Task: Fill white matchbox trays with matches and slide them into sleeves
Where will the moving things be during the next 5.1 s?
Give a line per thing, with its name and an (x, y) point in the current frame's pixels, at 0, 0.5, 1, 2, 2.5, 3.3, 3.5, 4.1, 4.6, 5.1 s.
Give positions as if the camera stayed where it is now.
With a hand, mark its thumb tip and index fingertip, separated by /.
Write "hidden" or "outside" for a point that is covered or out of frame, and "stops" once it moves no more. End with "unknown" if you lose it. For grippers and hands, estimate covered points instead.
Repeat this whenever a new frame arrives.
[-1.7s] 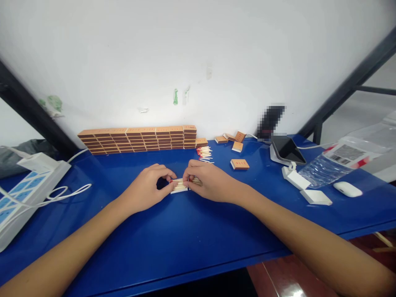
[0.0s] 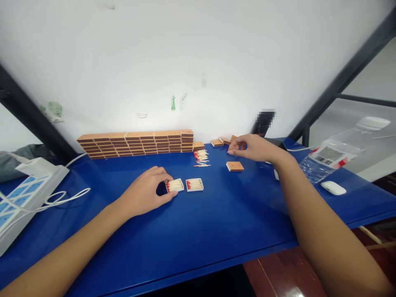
white matchbox tray: (174, 186) (175, 179) (172, 176) hidden hidden hidden hidden hidden hidden hidden
white matchbox tray: (194, 185) (194, 185) (194, 185) (194, 185) (194, 185) (194, 185) (194, 185) (186, 173) (181, 169) (176, 168)
orange matchbox sleeve: (235, 166) (206, 166) (186, 172) (171, 179) (160, 176) (158, 172) stops
orange matchbox sleeve: (234, 140) (234, 140) (234, 140) (234, 140) (234, 140) (234, 140) (232, 139) (209, 171) (196, 172) (190, 165)
left hand: (177, 192)/(175, 185) (176, 187)/(175, 179) (174, 184)/(173, 172) (183, 200)/(174, 170) (163, 181)/(163, 172) (184, 193)/(188, 180) (190, 196)/(192, 175) (185, 181)/(184, 167) (180, 178)/(178, 168) (176, 177)/(173, 168)
right hand: (229, 153)/(232, 154) (209, 174)/(206, 166) (189, 181)/(185, 168) (174, 188)/(164, 165) (234, 134)/(231, 134) (243, 140)/(247, 134) (236, 136)/(239, 135) (205, 162)/(199, 163) (199, 180)/(198, 172) (195, 174)/(192, 163)

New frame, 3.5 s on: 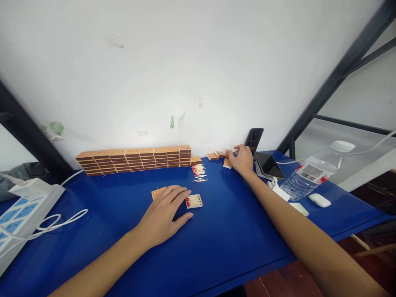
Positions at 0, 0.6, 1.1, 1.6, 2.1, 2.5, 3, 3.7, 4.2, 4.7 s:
white matchbox tray: (194, 201) (187, 192) (181, 189) (178, 187) hidden hidden hidden hidden hidden hidden
orange matchbox sleeve: (228, 154) (209, 189) (197, 189) (191, 182) (183, 194) (178, 189) (161, 194) (161, 194) hidden hidden
white matchbox tray: (282, 194) (282, 194) (282, 194) (282, 194) (282, 194) (282, 194) (282, 194) (282, 194) (282, 194) (205, 212)
left hand: (191, 213)/(193, 192) (186, 199)/(185, 184) (181, 196)/(179, 185) (177, 194)/(174, 185) (182, 207)/(178, 187) (174, 195)/(174, 183) (155, 186)/(153, 177) (159, 186)/(156, 191) (167, 192)/(168, 191) (192, 219)/(193, 198)
right hand: (231, 151)/(234, 149) (205, 180)/(198, 179) (200, 197)/(198, 189) (195, 191)/(191, 180) (190, 202)/(183, 185) (200, 184)/(197, 174) (268, 192)/(276, 187) (341, 196)/(342, 197) (279, 200)/(282, 191) (216, 215)/(209, 214)

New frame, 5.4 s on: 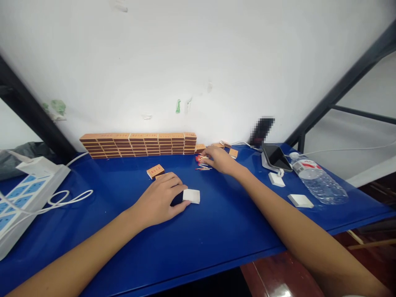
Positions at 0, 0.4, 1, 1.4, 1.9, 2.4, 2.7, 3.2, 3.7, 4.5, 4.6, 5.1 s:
white matchbox tray: (191, 196) (191, 192) (188, 185) (188, 186) (189, 187) (188, 187) (188, 187) (188, 186) (188, 186) (189, 189) stops
bunch of red-tipped matches: (202, 159) (204, 160) (188, 183) (187, 186) (188, 188) (188, 188) (188, 187) (187, 186) hidden hidden hidden hidden
small bunch of red-tipped matches: hidden hidden hidden hidden (202, 159) (202, 159) (202, 159) (203, 159) (188, 184) (189, 188) stops
left hand: (190, 201)/(190, 192) (189, 197)/(186, 188) (187, 193)/(183, 184) (187, 194)/(182, 185) (187, 195)/(183, 184) (187, 195)/(185, 183) (186, 194)/(185, 185) (186, 193)/(185, 185) (186, 191)/(184, 185) (187, 195)/(185, 188) (187, 194)/(184, 189) (186, 195)/(186, 187)
right hand: (201, 160)/(202, 159) (204, 159)/(205, 161) (190, 186)/(188, 183) (191, 186)/(189, 187) (194, 177)/(194, 179) (204, 168)/(206, 167) (201, 168)/(203, 169) (208, 164)/(212, 168) (190, 184)/(191, 186) (188, 189)/(186, 188) (187, 189)/(182, 189) (191, 187)/(189, 189)

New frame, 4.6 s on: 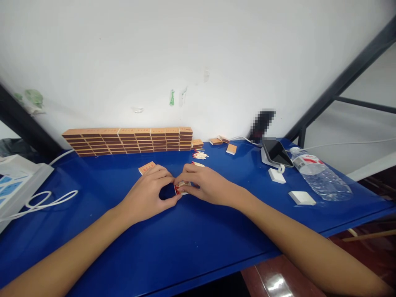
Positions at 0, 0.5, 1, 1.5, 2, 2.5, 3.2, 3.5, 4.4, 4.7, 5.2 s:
few red-tipped matches: (196, 165) (196, 165) (196, 165) (196, 165) (196, 165) (196, 165) (196, 165) (196, 166) (195, 167) (183, 181) (182, 185)
right hand: (181, 188)/(176, 188) (186, 186)/(183, 188) (191, 180)/(188, 179) (192, 173)/(183, 173) (185, 180)/(185, 183) (202, 175)/(205, 176) (201, 177)/(202, 180) (187, 177)/(188, 178) (198, 167)/(201, 169) (187, 180)/(189, 182) (189, 183)/(189, 185)

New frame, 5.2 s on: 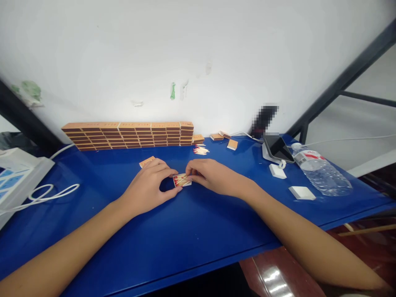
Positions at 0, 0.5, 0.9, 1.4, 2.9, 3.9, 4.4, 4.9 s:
orange matchbox sleeve: (232, 144) (232, 144) (232, 144) (232, 144) hidden (232, 145) (235, 156) (226, 157)
left hand: (181, 187)/(180, 177) (181, 188)/(179, 178) (182, 188)/(179, 179) (181, 189)/(181, 176) (181, 189)/(179, 183) (184, 183)/(189, 176) (186, 193)/(186, 179) (184, 189)/(185, 187)
right hand: (189, 177)/(190, 179) (193, 183)/(190, 184) (190, 181)/(189, 182) (184, 178)/(180, 179) (209, 152)/(212, 155) (228, 147)/(230, 143) (236, 167)/(230, 153) (228, 165)/(230, 158)

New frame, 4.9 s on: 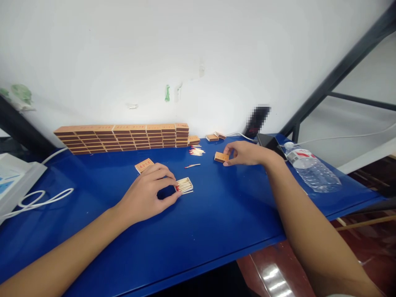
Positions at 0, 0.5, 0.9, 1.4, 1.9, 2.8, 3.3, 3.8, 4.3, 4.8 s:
white matchbox tray: (184, 186) (183, 186) (185, 184) (181, 177) hidden hidden hidden hidden hidden hidden
orange matchbox sleeve: (222, 158) (209, 165) (202, 176) (191, 173) (176, 171) (150, 159) (145, 156) stops
white matchbox tray: (297, 190) (297, 190) (297, 190) (297, 190) (297, 190) (297, 190) (297, 190) (295, 190) (294, 190) (203, 179)
few red-tipped matches: (184, 186) (183, 186) (185, 184) (179, 177) hidden hidden hidden hidden hidden hidden
left hand: (180, 191)/(181, 188) (175, 184)/(179, 188) (184, 194)/(182, 178) (181, 188)/(180, 173) (172, 180)/(169, 166) (150, 166)/(147, 161) (145, 163)/(141, 157) (169, 180)/(171, 173) (171, 185)/(174, 181) (177, 191)/(178, 172)
right hand: (224, 165)/(225, 158) (214, 173)/(212, 164) (208, 184)/(205, 173) (196, 184)/(191, 171) (186, 179)/(180, 162) (204, 153)/(205, 156) (224, 144)/(223, 144) (239, 138)/(239, 137) (293, 185)/(289, 177) (210, 185)/(205, 175)

